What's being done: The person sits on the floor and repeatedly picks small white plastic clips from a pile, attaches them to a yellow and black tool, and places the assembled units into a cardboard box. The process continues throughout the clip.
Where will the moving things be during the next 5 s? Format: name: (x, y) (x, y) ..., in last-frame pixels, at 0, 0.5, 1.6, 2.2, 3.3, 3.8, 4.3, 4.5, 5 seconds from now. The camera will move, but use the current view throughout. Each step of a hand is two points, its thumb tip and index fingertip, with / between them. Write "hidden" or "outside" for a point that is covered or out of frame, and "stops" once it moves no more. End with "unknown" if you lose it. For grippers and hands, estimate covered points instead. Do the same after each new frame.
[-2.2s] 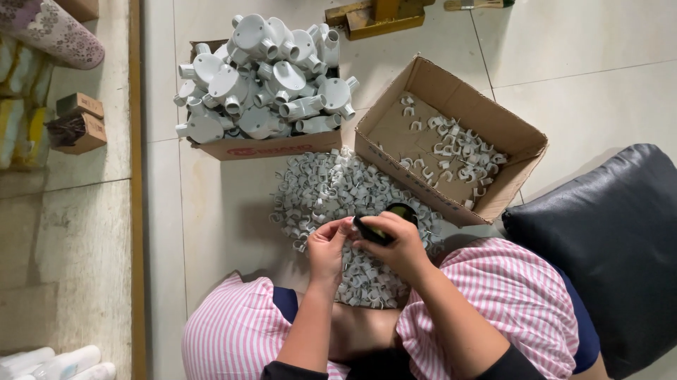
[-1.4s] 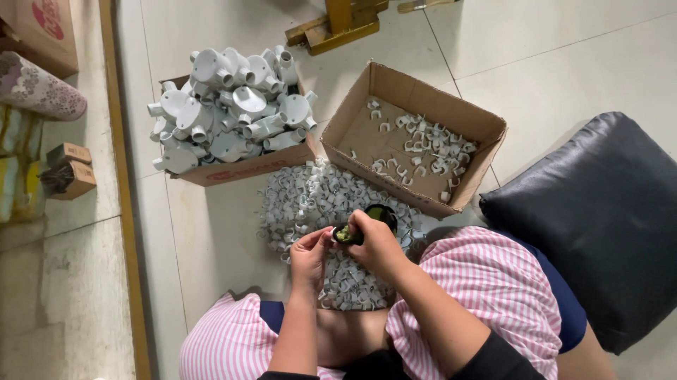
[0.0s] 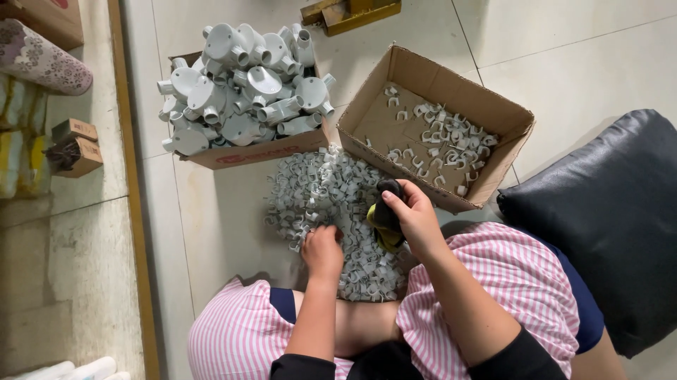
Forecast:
small white plastic clip: hidden (344, 225) (339, 224) (332, 221) (337, 230) (364, 221) (357, 219) (347, 219) (349, 218)
left hand: (332, 240)/(337, 240) (342, 221)/(340, 215) (336, 224)/(334, 224) (337, 224)/(332, 230) (350, 231)/(339, 212) (361, 238)/(358, 211) (353, 225)/(351, 214) (347, 223)/(344, 216) (348, 224)/(347, 210)
right hand: (387, 193)/(386, 186) (354, 224)/(352, 208) (348, 231)/(343, 222) (340, 241)/(331, 236) (345, 236)/(342, 224) (360, 232)/(372, 223) (363, 218)/(354, 218) (360, 216)/(349, 208) (359, 209)/(354, 209)

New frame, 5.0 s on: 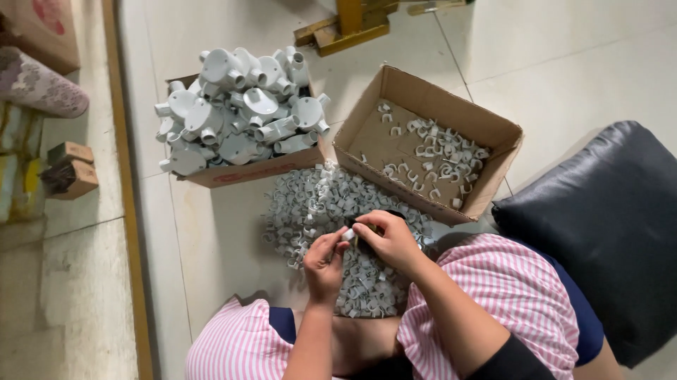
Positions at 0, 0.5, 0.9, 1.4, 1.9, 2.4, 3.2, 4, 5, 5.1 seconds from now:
yellow and black cloth: (377, 228) (398, 219) (390, 225) (383, 227) (381, 231) (382, 240) (375, 231) (381, 229) stops
small white plastic clip: (348, 234) (447, 151) hidden hidden hidden hidden hidden hidden hidden hidden
small white plastic clip: hidden hidden hidden (346, 229) (326, 235) (330, 239) (329, 235) (340, 234) (344, 235) (347, 232)
left hand: (347, 240)/(346, 226) (343, 242)/(340, 232) (357, 255)/(352, 246) (345, 235)/(344, 225) (321, 232)/(327, 230) (323, 236)/(329, 233) (324, 236)/(330, 233) (333, 230)/(334, 230) (334, 231)/(332, 232) (339, 232)/(335, 232)
right hand: (357, 225)/(352, 225) (428, 185)/(416, 187) (413, 194)/(400, 195) (391, 196)/(382, 195) (339, 250)/(332, 241) (330, 258)/(329, 249) (336, 237)/(330, 234) (347, 224)/(351, 228) (344, 247)/(340, 227) (348, 240)/(343, 225)

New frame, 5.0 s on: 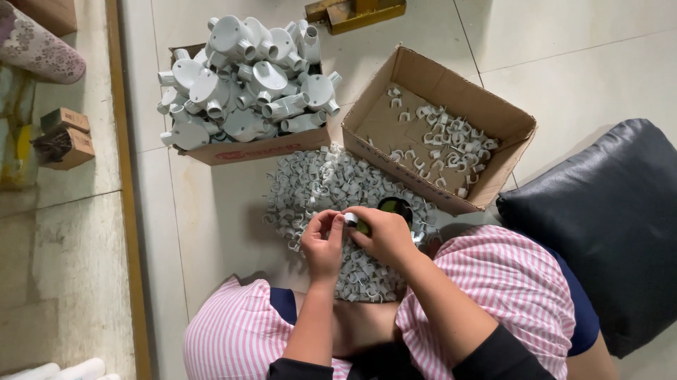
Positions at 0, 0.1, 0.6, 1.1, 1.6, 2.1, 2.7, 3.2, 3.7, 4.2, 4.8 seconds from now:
yellow and black cloth: (387, 213) (387, 212) (400, 208) (403, 215) (386, 215) (378, 216) (383, 222) (375, 217) (373, 213) (375, 226) (386, 211)
left hand: (340, 214)/(338, 214) (346, 215)/(342, 214) (357, 244)/(352, 230) (368, 226)/(356, 218) (356, 226)/(353, 214) (360, 222)/(352, 208) (369, 230)/(368, 218) (363, 226)/(365, 214) (358, 227)/(359, 215) (357, 224)/(345, 216) (341, 219)/(330, 208)
right hand: (350, 230)/(346, 210) (354, 223)/(349, 208) (414, 173)/(417, 162) (400, 193)/(402, 172) (378, 207)/(373, 204) (368, 225)/(351, 210) (378, 202)/(371, 198) (357, 213)/(355, 207) (364, 203)/(362, 201) (357, 222)/(353, 214) (354, 222)/(346, 211)

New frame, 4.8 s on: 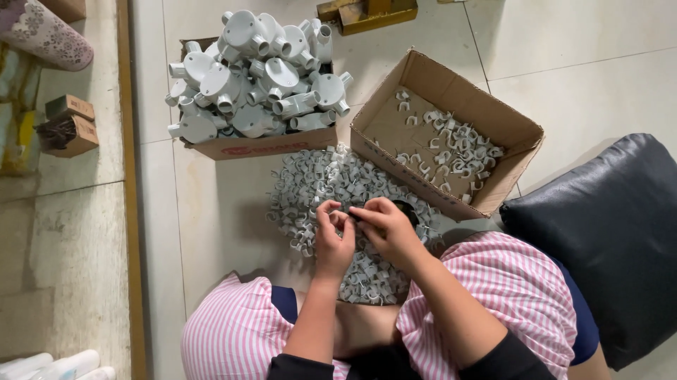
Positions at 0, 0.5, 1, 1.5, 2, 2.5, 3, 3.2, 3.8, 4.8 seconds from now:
yellow and black cloth: (394, 213) (380, 221) (392, 216) (391, 217) (382, 220) (409, 212) (402, 224) (385, 223) (393, 215) (382, 230)
small white plastic clip: (358, 223) (353, 220) (346, 217) (352, 219) (374, 207) hidden hidden hidden hidden hidden
left hand: (347, 219)/(337, 207) (341, 215)/(331, 211) (335, 214)/(326, 212) (340, 217)/(340, 216) (344, 211)/(348, 208) (354, 240)/(355, 229) (364, 227)/(361, 219) (358, 227)/(360, 219) (354, 217)/(354, 205) (368, 228)/(356, 204)
right hand: (361, 223)/(354, 211) (362, 216)/(358, 205) (354, 225)/(352, 216) (361, 226)/(355, 216) (366, 217)/(366, 200) (425, 180)/(437, 164) (403, 206)/(404, 193) (379, 223)/(369, 214) (364, 221)/(356, 211) (371, 223)/(363, 223)

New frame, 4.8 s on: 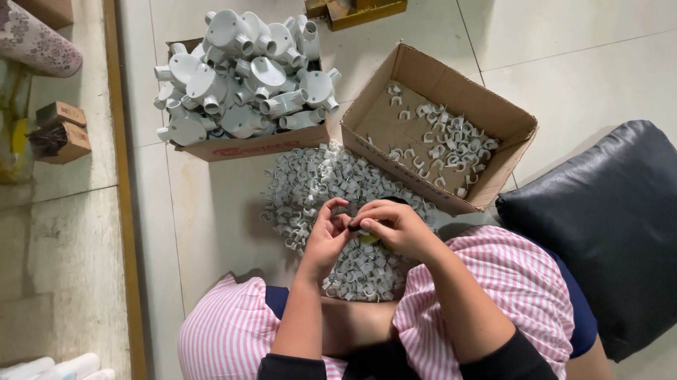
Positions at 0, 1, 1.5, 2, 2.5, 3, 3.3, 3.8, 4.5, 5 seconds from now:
yellow and black cloth: (372, 228) (373, 223) (375, 212) (380, 224) (372, 212) (385, 223) (382, 218) (401, 208) (381, 210) (381, 213)
left hand: (359, 226)/(347, 203) (349, 218)/(334, 194) (345, 218)/(339, 202) (346, 219)/(331, 198) (354, 229)/(324, 190) (357, 227)/(332, 192) (358, 224)/(328, 188) (339, 243)/(342, 227) (348, 215)/(346, 206) (346, 217)/(352, 215)
right hand: (361, 222)/(353, 222) (366, 210)/(366, 201) (358, 222)/(348, 213) (377, 207)/(375, 198) (364, 226)/(352, 221) (389, 202)/(379, 195) (364, 218)/(357, 211) (422, 173)/(415, 167) (359, 211)/(351, 194) (355, 222)/(343, 204)

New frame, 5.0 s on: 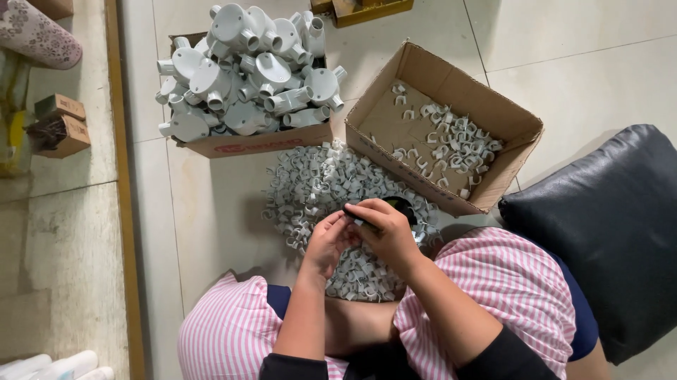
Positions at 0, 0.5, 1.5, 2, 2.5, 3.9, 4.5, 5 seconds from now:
yellow and black cloth: (385, 213) (388, 213) (379, 213) (374, 222) (372, 217) (375, 220) (409, 193) (411, 196)
left hand: (349, 216)/(355, 214) (351, 217)/(351, 211) (349, 212)/(353, 209) (348, 214)/(351, 210) (344, 215)/(347, 211) (337, 212)/(338, 204) (364, 230)/(367, 220) (361, 228)/(365, 219)
right hand: (359, 221)/(348, 204) (364, 220)/(354, 215) (358, 227)/(349, 204) (366, 223)/(363, 216) (358, 217)/(357, 207) (355, 230)/(345, 206) (452, 166)/(437, 158) (452, 165)/(440, 161)

